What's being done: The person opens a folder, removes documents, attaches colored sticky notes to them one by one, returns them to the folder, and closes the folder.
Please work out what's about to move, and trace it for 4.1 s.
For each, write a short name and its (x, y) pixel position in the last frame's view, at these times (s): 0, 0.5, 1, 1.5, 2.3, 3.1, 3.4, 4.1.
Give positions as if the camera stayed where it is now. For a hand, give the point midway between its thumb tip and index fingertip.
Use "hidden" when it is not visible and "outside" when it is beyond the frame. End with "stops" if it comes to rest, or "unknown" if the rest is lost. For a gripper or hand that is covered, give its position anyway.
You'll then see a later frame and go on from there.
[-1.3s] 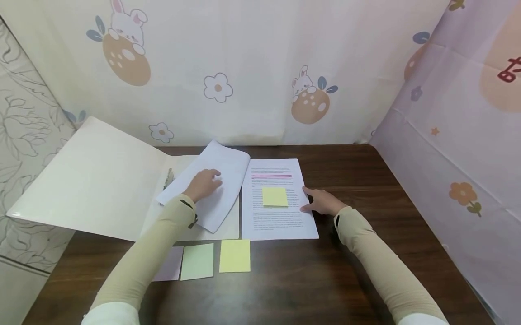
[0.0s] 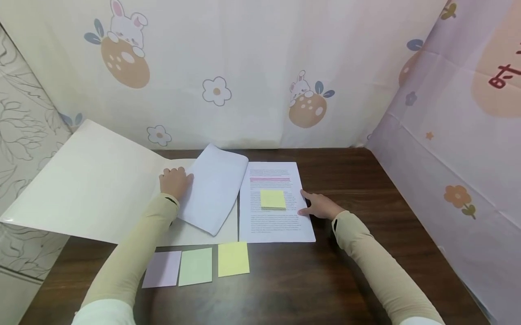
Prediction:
stack of printed documents: (254, 196) (256, 196) (261, 196) (267, 196) (275, 200) stops
left hand: (191, 176) (202, 179) (220, 183) (231, 186) (234, 195) (245, 203) (249, 211) (250, 213)

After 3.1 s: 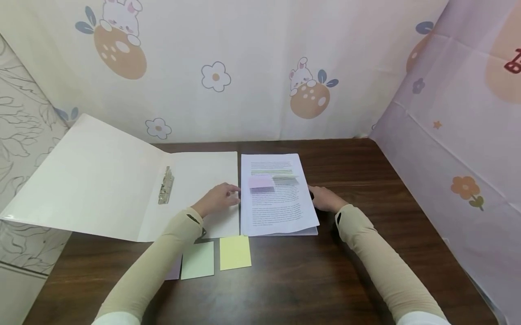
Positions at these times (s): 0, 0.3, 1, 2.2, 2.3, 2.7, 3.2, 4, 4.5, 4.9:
white folder with metal clip: (142, 187) (142, 187) (142, 187) (142, 187) (142, 187) (142, 187) (141, 184) (151, 187) (178, 187) (192, 188)
stack of printed documents: (277, 194) (277, 195) (277, 195) (277, 194) (277, 194) (277, 193) (279, 191) (283, 185) (274, 187) (262, 189)
left hand: (247, 197) (251, 205) (252, 207) (226, 188) (218, 184) (179, 172) (162, 180) (179, 184) (207, 183) (223, 183)
right hand: (313, 193) (314, 192) (313, 195) (310, 191) (310, 190) (311, 189) (311, 187) (318, 183) (308, 184) (296, 184)

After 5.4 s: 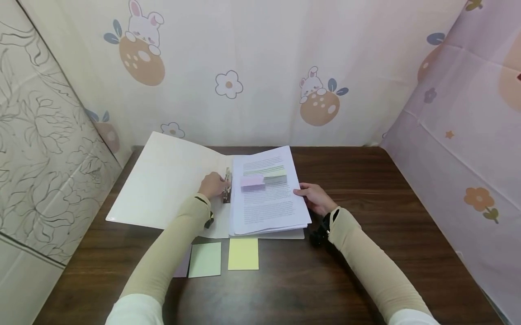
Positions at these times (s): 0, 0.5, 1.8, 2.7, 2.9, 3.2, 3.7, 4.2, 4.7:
left hand: (234, 185) (235, 185) (232, 178) (232, 200) (231, 201) (228, 200) (207, 184) (172, 170) (142, 180)
right hand: (301, 189) (298, 192) (292, 204) stops

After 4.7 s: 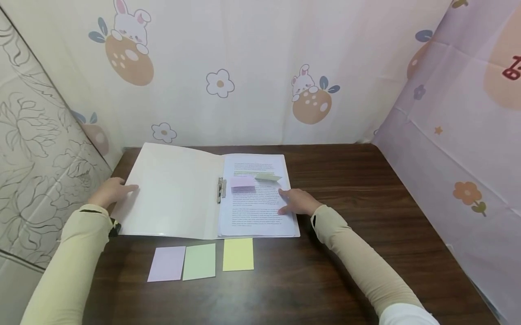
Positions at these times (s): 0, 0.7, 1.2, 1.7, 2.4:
white folder with metal clip: (199, 193) (203, 186) (238, 195) (254, 192) (263, 188)
left hand: (133, 183) (136, 166) (212, 179) (230, 195) (242, 196)
right hand: (287, 202) (287, 201) (288, 200) (305, 180) (292, 196)

